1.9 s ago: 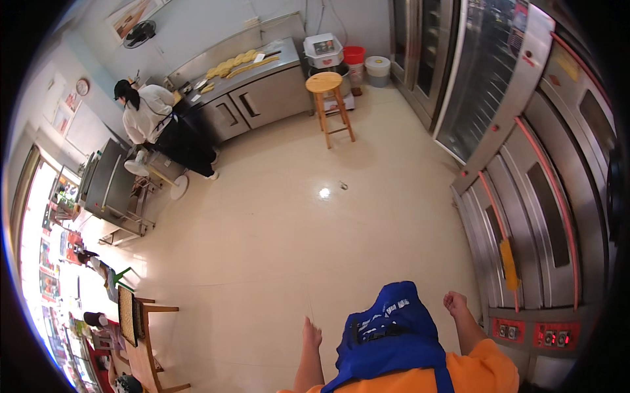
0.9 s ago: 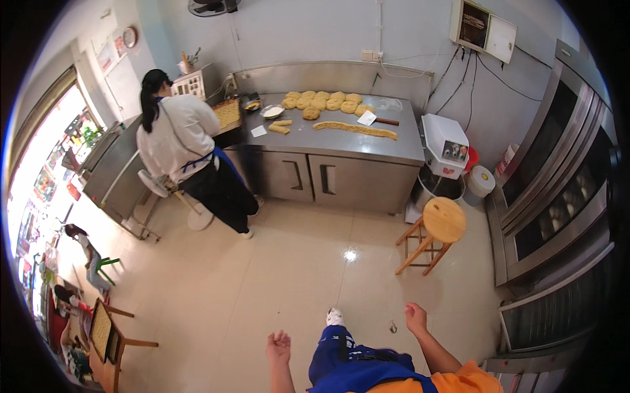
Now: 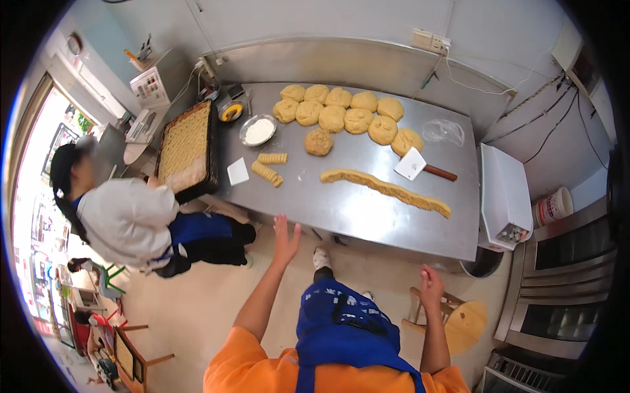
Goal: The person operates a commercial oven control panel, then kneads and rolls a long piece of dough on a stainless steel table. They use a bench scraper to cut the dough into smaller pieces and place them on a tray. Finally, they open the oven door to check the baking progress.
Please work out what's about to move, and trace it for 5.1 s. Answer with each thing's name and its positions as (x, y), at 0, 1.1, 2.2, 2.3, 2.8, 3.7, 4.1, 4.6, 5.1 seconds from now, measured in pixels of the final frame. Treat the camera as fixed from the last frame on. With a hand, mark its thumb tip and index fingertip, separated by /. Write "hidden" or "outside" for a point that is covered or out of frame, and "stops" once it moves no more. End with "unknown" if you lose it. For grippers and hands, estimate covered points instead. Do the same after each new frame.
left hand: (299, 226)/(282, 214) (352, 162)/(362, 165) (411, 232)/(415, 217) (411, 230)/(419, 211) (426, 216)/(428, 203) (438, 215)/(439, 210) (441, 215)/(443, 213) (441, 216)/(443, 211) (433, 218)/(434, 212)
right hand: (425, 272)/(425, 267) (363, 179)/(367, 166) (422, 228)/(425, 217) (424, 228)/(432, 212) (436, 223)/(446, 210) (439, 217)/(442, 214) (439, 219)/(444, 218) (437, 221)/(445, 216) (433, 222)/(437, 214)

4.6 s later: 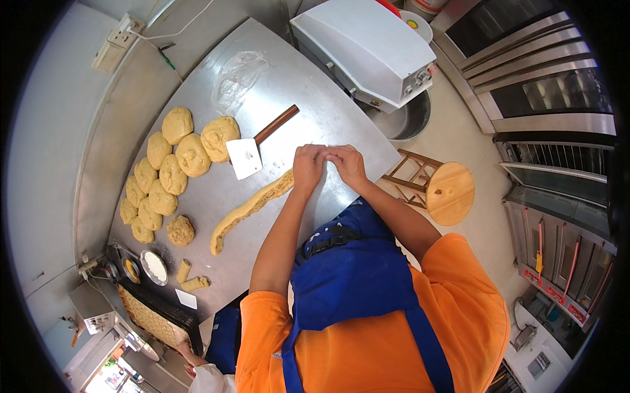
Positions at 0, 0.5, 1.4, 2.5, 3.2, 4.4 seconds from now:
left hand: (325, 153)/(322, 145) (321, 163)/(316, 155) (311, 164)/(304, 157) (311, 183)/(301, 173) (307, 179)/(297, 171) (296, 187)/(286, 178)
right hand: (328, 156)/(329, 143) (325, 163)/(320, 150) (313, 163)/(308, 155) (315, 176)/(307, 163) (311, 174)/(307, 167) (301, 183)/(298, 178)

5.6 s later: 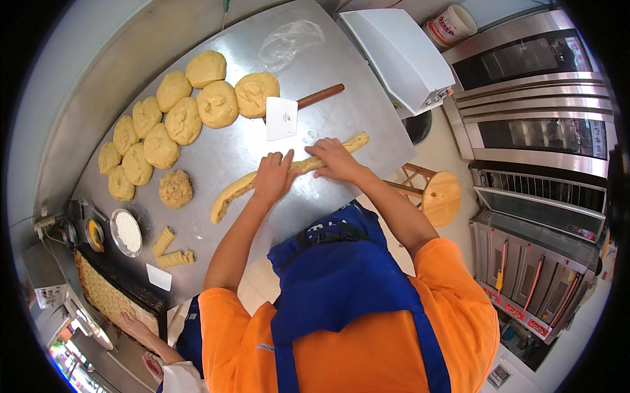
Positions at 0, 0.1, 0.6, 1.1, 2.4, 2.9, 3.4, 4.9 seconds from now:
long strip of filled dough: (292, 168) (290, 171) (280, 173) (282, 174) (302, 171) (297, 173) (292, 174) (288, 169)
left hand: (303, 172)/(291, 163) (312, 172)/(305, 160) (317, 161)/(313, 156) (318, 163)/(313, 156) (353, 144)/(350, 137) (344, 153)/(338, 142) (331, 154)/(329, 149) (302, 173)/(293, 164)
right hand: (316, 174)/(309, 154) (324, 172)/(317, 152) (323, 161)/(320, 152) (325, 153)/(323, 146) (361, 147)/(358, 141) (354, 145)/(350, 136) (340, 150)/(337, 145) (309, 171)/(306, 157)

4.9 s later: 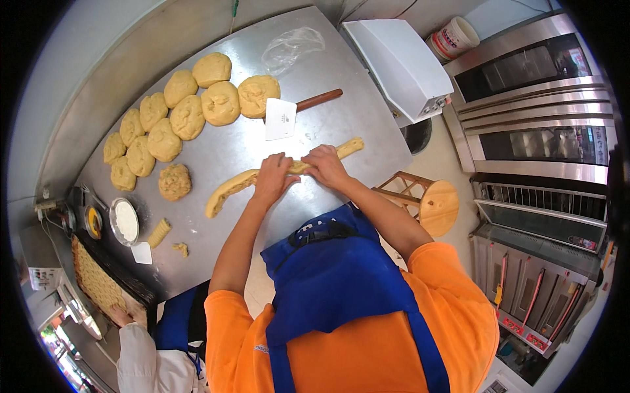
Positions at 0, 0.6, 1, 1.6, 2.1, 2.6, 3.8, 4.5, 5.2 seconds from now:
long strip of filled dough: (285, 170) (282, 172) (284, 173) (282, 170) (274, 175) (276, 171) (284, 179) (282, 182) (280, 184)
left hand: (297, 175)/(289, 165) (304, 168)/(300, 165) (290, 179)/(285, 171) (285, 172)/(284, 167) (250, 199)/(229, 173) (248, 188)/(229, 168) (286, 190)/(276, 182) (282, 178)/(279, 173) (275, 186)/(273, 183)
right hand: (305, 173)/(303, 160) (304, 166)/(305, 163) (302, 171)/(302, 167) (291, 172)/(292, 167) (275, 191)/(258, 165) (265, 188)/(251, 161) (302, 183)/(293, 165) (289, 178)/(285, 172) (282, 185)/(278, 179)

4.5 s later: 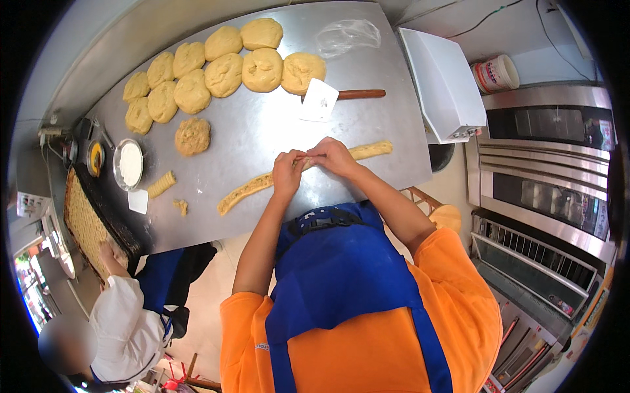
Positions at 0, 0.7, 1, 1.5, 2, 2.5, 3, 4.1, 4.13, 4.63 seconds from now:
left hand: (305, 160)/(302, 154) (296, 167)/(294, 163) (296, 170)/(291, 167) (288, 172)/(285, 171) (280, 181)/(275, 175) (282, 175)/(280, 169) (269, 189)/(261, 181) stops
right hand: (311, 163)/(309, 155) (302, 167)/(300, 160) (299, 168)/(296, 162) (293, 171)/(290, 165) (289, 174)/(286, 167) (286, 173)/(285, 168) (278, 182)/(274, 172) (269, 182)/(268, 173) stops

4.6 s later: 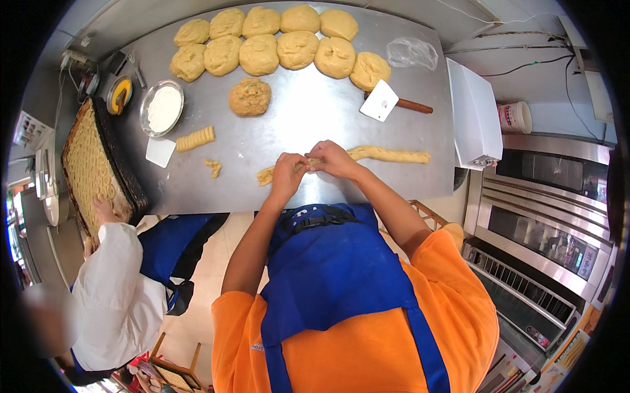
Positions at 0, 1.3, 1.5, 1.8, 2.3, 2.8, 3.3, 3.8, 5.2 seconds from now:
left hand: (309, 167)/(305, 161) (288, 174)/(285, 165) (287, 169)/(285, 159) (286, 167)/(279, 156) (280, 172)/(278, 165) (281, 174)/(274, 165) (270, 174)/(266, 168) (270, 174)/(265, 165) (197, 105)/(176, 100)
right hand: (310, 168)/(308, 158) (298, 169)/(296, 160) (293, 170)/(292, 161) (291, 171)/(291, 161) (286, 170)/(285, 166) (284, 171)/(282, 167) (275, 174)/(273, 165) (272, 173)/(272, 169) (323, 166)/(324, 156)

